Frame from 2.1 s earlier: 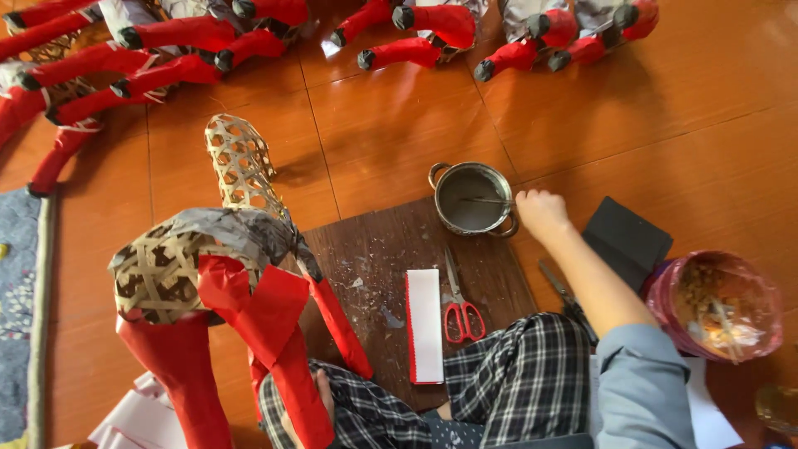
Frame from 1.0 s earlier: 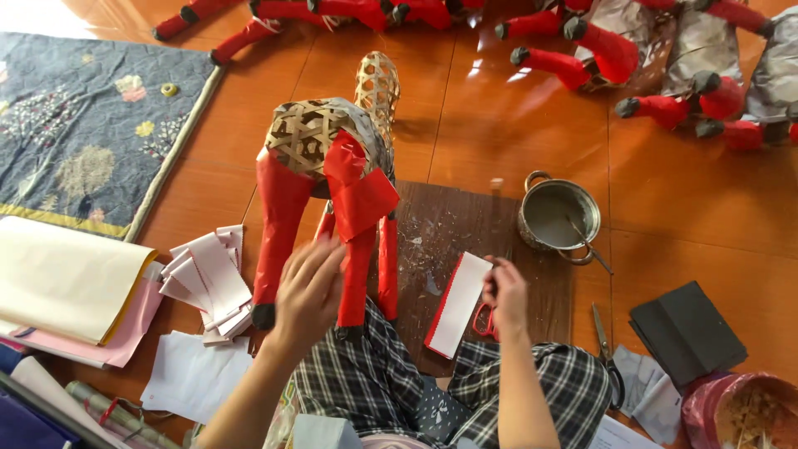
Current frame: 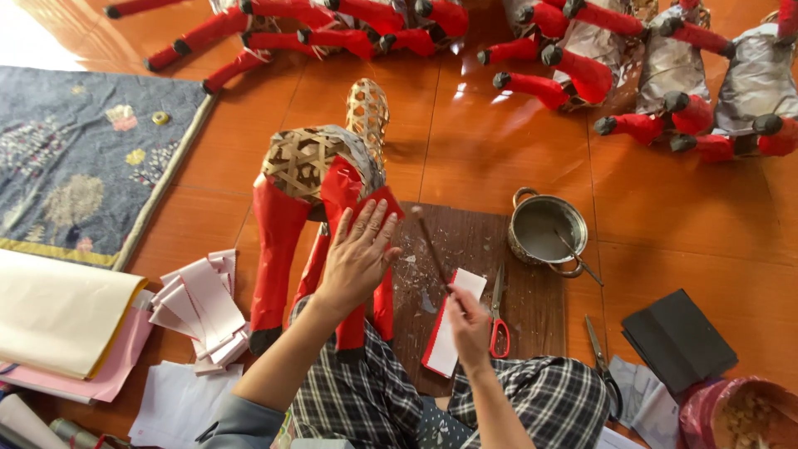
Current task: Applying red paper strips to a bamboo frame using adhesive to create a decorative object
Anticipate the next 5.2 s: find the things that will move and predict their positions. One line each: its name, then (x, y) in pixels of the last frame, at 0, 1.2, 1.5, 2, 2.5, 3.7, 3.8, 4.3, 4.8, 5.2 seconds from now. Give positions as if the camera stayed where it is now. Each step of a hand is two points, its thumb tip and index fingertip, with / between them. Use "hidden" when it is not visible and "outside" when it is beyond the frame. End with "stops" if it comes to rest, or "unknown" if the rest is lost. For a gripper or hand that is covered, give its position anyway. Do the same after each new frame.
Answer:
glue brush stick: (435, 256) (560, 262) (560, 262) (560, 262) (560, 262) (560, 262) (560, 262) (559, 246) (518, 259) (482, 268)
red paper strip with white back: (378, 206) (373, 228) (364, 243) (365, 237) (363, 236) (357, 232) stops
red paper strip with white back: (451, 324) (451, 324) (451, 324) (451, 324) (451, 324) (455, 306) (448, 299) (441, 292) (432, 285) (433, 284)
left hand: (402, 253)/(397, 214) (360, 274)/(356, 250) (371, 269)/(343, 234) (370, 261)/(357, 236) (374, 267)/(346, 235) (428, 325)/(426, 323) (426, 322)/(425, 320) (420, 314)/(421, 313) (425, 308)/(421, 310) (435, 310)/(428, 311)
right hand: (448, 304)/(443, 293) (386, 212)/(384, 216) (371, 208)/(368, 214) (379, 212)/(376, 197) (397, 194)/(377, 190) (480, 316)/(485, 304) (489, 315)/(496, 297) (560, 259)/(559, 257) (512, 281)/(521, 272) (487, 297)/(484, 289)

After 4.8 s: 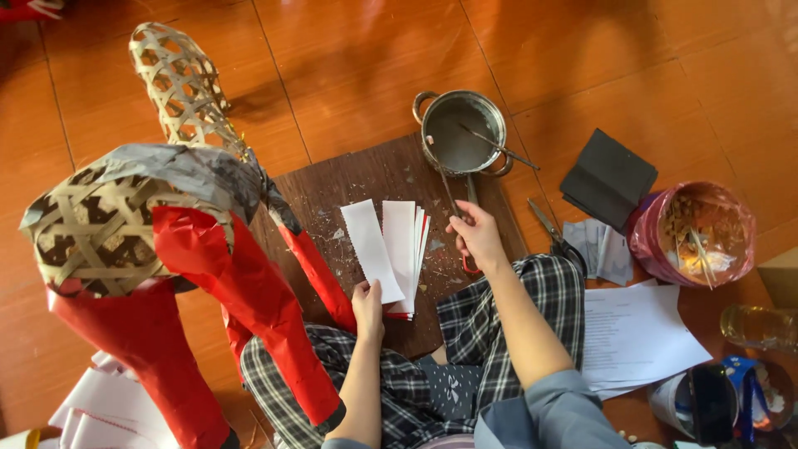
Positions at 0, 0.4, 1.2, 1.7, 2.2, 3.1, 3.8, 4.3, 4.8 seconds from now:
glue brush stick: (446, 187) (415, 215) (420, 318) (429, 288) (403, 244) (475, 173) (481, 168) stops
red paper strip with white back: (370, 251) (370, 251) (378, 245) (384, 257) (389, 265) (392, 263) (389, 282) (423, 343) (194, 324)
left hand: (376, 279)/(373, 280) (387, 278)/(381, 279) (390, 282)/(393, 281) (396, 293)/(399, 291) (401, 303)/(403, 299) (402, 303)/(401, 297) (391, 316)/(389, 302) (414, 416)/(410, 410) outside
right hand: (453, 219)/(456, 202) (435, 249)/(428, 239) (450, 343)/(436, 329) (458, 325)/(447, 308) (425, 276)/(415, 263) (486, 211)/(485, 199) (418, 333)/(416, 334) (417, 352)/(411, 344) (255, 309)/(257, 315)

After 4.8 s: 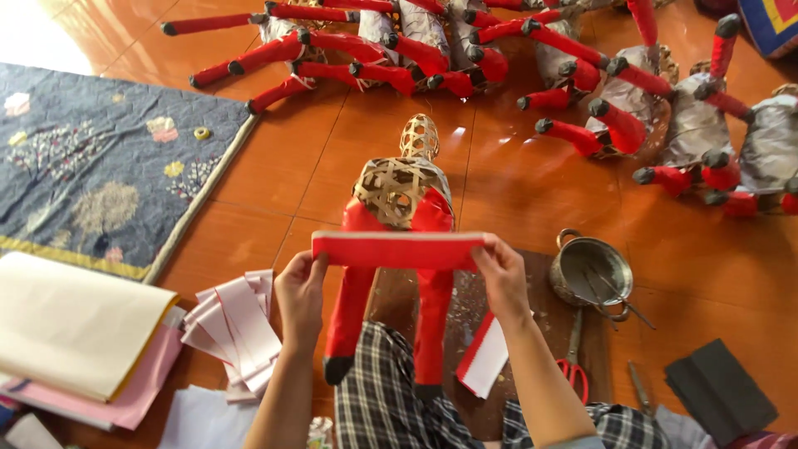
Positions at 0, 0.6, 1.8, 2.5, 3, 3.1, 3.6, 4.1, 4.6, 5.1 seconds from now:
glue brush stick: (596, 292) (596, 292) (596, 292) (596, 292) (596, 292) (596, 292) (577, 287) (549, 288) (501, 302) (507, 382)
red paper strip with white back: (399, 251) (401, 225) (396, 229) (391, 223) stops
red paper strip with white back: (486, 355) (486, 355) (486, 355) (486, 355) (495, 339) (492, 338) (484, 321) stops
left hand: (323, 254)/(330, 255) (339, 220)/(343, 226) (358, 238)/(361, 245) (454, 372)/(450, 369) (479, 365)/(470, 356) (477, 364)/(469, 357) (469, 344)/(466, 344) (467, 338)/(467, 338) (485, 349)/(481, 349) (481, 343)/(480, 346)
right hand: (472, 245)/(468, 250) (462, 217)/(450, 238) (460, 235)/(453, 211) (496, 354)/(493, 338) (548, 314)/(542, 316) (582, 301)/(580, 299) (572, 315)/(579, 301) (555, 318)/(550, 308) (513, 347)/(507, 320) (518, 427)/(511, 404)

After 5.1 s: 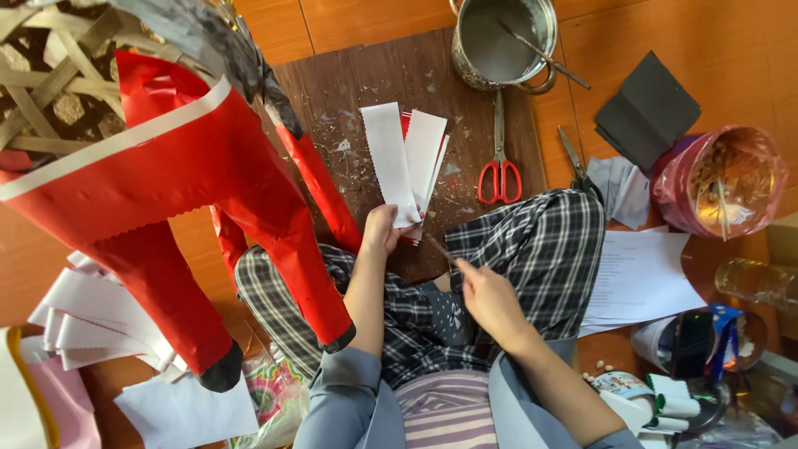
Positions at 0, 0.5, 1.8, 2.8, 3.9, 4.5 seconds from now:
bamboo horse frame with red legs: (137, 125) (137, 125) (137, 125) (137, 125) (156, 143) (156, 141)
glue brush stick: (439, 248) (412, 164) (531, 67) stops
red paper strip with white back: (390, 165) (394, 178) (391, 170) outside (83, 164) (103, 153)
left hand: (401, 201)/(401, 200) (402, 211)/(400, 212) (403, 217)/(398, 218) outside outside outside
right hand: (462, 288)/(450, 266) (438, 205)/(427, 179) (525, 128)/(507, 113) (162, 104)/(133, 67) (198, 131)/(159, 115) (215, 138)/(175, 107)

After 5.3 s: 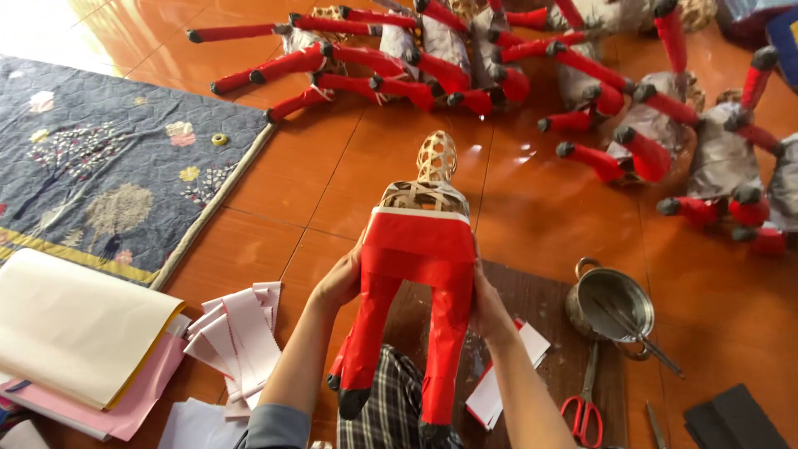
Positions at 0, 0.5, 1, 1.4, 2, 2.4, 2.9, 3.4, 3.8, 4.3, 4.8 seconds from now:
glue brush stick: (636, 335) (636, 335) (636, 335) (636, 335) (598, 328) (580, 329) (501, 332) (513, 402) (496, 415) (500, 338) (505, 334)
red paper strip with white back: (517, 364) (517, 364) (519, 358) (514, 368) (503, 353) (491, 337) (484, 343) (483, 341) (479, 340) (478, 353) (481, 352)
left hand: (355, 227)/(356, 205) (388, 335)/(397, 328) (490, 401)/(481, 375) (489, 397)/(483, 380) (481, 378)/(478, 366) (496, 376)/(490, 364) (485, 376)/(478, 370) (483, 376)/(483, 380) (479, 376)/(476, 378) (479, 390)/(479, 392) (477, 385)/(477, 388)
right hand: (474, 257)/(447, 265) (509, 384)/(506, 363) (506, 380)/(516, 352) (622, 338)/(619, 338) (595, 361)/(604, 354) (583, 351)/(567, 347) (519, 360)/(511, 345) outside/(524, 426) outside/(510, 444) (511, 371)/(506, 350) (513, 376)/(511, 353)

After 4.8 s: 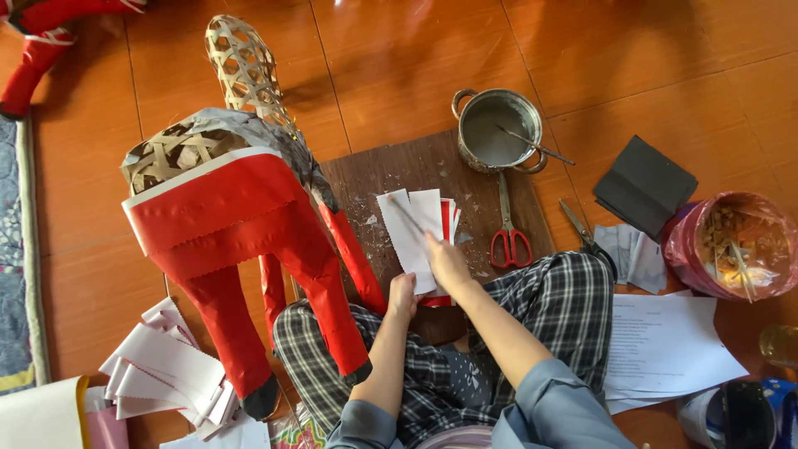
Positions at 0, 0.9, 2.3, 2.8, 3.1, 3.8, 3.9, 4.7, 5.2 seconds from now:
bamboo horse frame with red legs: (227, 206) (227, 206) (227, 206) (227, 206) (225, 202) (225, 203) (229, 201) (242, 194) (223, 204)
glue brush stick: (410, 220) (412, 216) (513, 168) stops
red paper strip with white back: (407, 239) (401, 240) (292, 339) (161, 186) (173, 186) (176, 188) (178, 187) (202, 183) (178, 184)
left hand: (415, 272)/(417, 272) (405, 287)/(413, 274) (190, 401)/(191, 400) (58, 237)/(27, 192) (88, 231)/(83, 191) (102, 237)/(109, 203) (104, 232)/(115, 199) (119, 247)/(139, 224) (215, 382)/(216, 321)
right hand: (434, 254)/(424, 234) (438, 250)/(426, 228) (374, 264)/(364, 263) (263, 155)/(248, 121) (254, 168)/(231, 148) (254, 177)/(234, 146) (255, 178)/(236, 145) (266, 180)/(240, 144) (308, 379)/(293, 303)

